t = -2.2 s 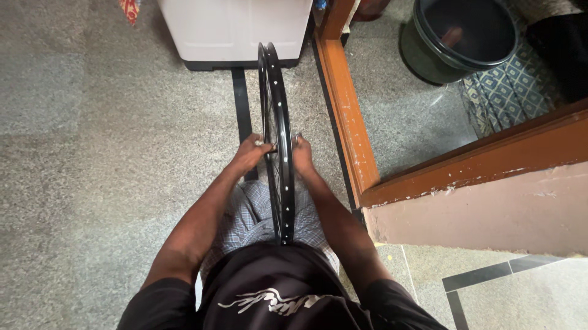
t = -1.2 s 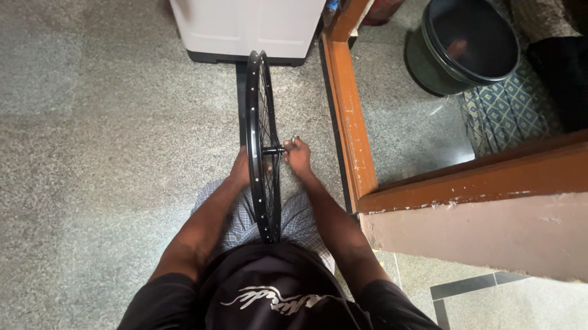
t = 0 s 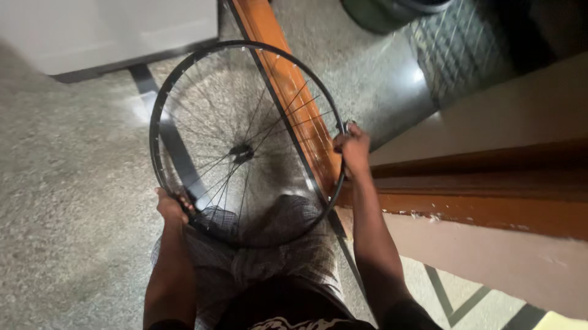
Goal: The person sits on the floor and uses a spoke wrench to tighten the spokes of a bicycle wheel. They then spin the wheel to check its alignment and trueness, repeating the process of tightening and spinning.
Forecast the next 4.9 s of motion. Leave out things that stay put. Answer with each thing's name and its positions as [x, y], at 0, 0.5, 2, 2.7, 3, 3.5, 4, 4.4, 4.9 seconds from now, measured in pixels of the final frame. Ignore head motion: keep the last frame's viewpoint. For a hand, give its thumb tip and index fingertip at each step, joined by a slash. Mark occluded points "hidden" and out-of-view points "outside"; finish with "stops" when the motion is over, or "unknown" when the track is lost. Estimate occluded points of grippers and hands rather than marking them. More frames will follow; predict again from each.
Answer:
black spoked bicycle wheel: [243, 151] [261, 126] [264, 122] [265, 125] [261, 118] [263, 113] [259, 123] [254, 134] [224, 176]
small metal spoke wrench: [350, 126] hidden hidden [343, 86] [344, 80] [344, 87] [345, 98] [345, 111] [275, 161]
left hand: [152, 187]/[179, 193] [172, 151]/[186, 156] [172, 146]/[178, 157] [179, 138]/[176, 154] [176, 143]/[175, 161] [179, 131]/[182, 148] [169, 142]/[184, 154] [209, 172]/[221, 188] [215, 201]/[181, 176]
right hand: [339, 136]/[338, 134] [345, 111]/[336, 123] [343, 76]/[343, 86] [340, 78]/[340, 86] [342, 80]/[340, 93] [340, 84]/[339, 88] [343, 121]/[335, 126] [321, 138]/[325, 119] [254, 165]/[249, 162]

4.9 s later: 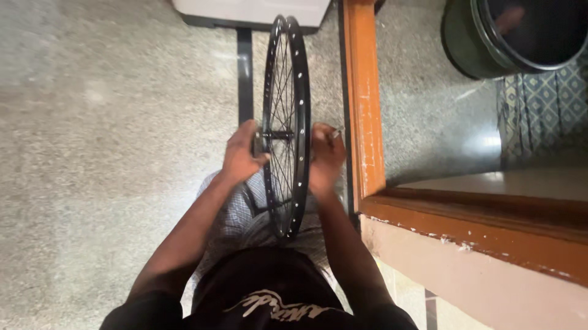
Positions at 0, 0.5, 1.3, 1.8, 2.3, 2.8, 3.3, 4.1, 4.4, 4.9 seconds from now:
black spoked bicycle wheel: [285, 134] [266, 146] [271, 137] [272, 139] [266, 141] [253, 158] [246, 170] [10, 251] outside outside
small metal spoke wrench: [336, 133] hidden hidden hidden [289, 124] [284, 128] [283, 136] [108, 199] [117, 184] [194, 146]
left hand: [266, 156]/[249, 123] [277, 165]/[258, 120] [249, 125]/[250, 123] [247, 127]/[246, 124] [250, 123]/[245, 120] [270, 147]/[245, 112] [256, 176]/[237, 156] [68, 290]/[66, 289] [55, 311]/[58, 313] [131, 193]/[128, 188]
right hand: [317, 129]/[314, 125] [277, 160]/[275, 147] [291, 121]/[284, 124] [289, 119]/[281, 123] [284, 126]/[278, 127] [277, 130]/[276, 131] [273, 133]/[272, 139] [105, 214]/[109, 213] [114, 198]/[114, 196] [182, 156]/[185, 153]

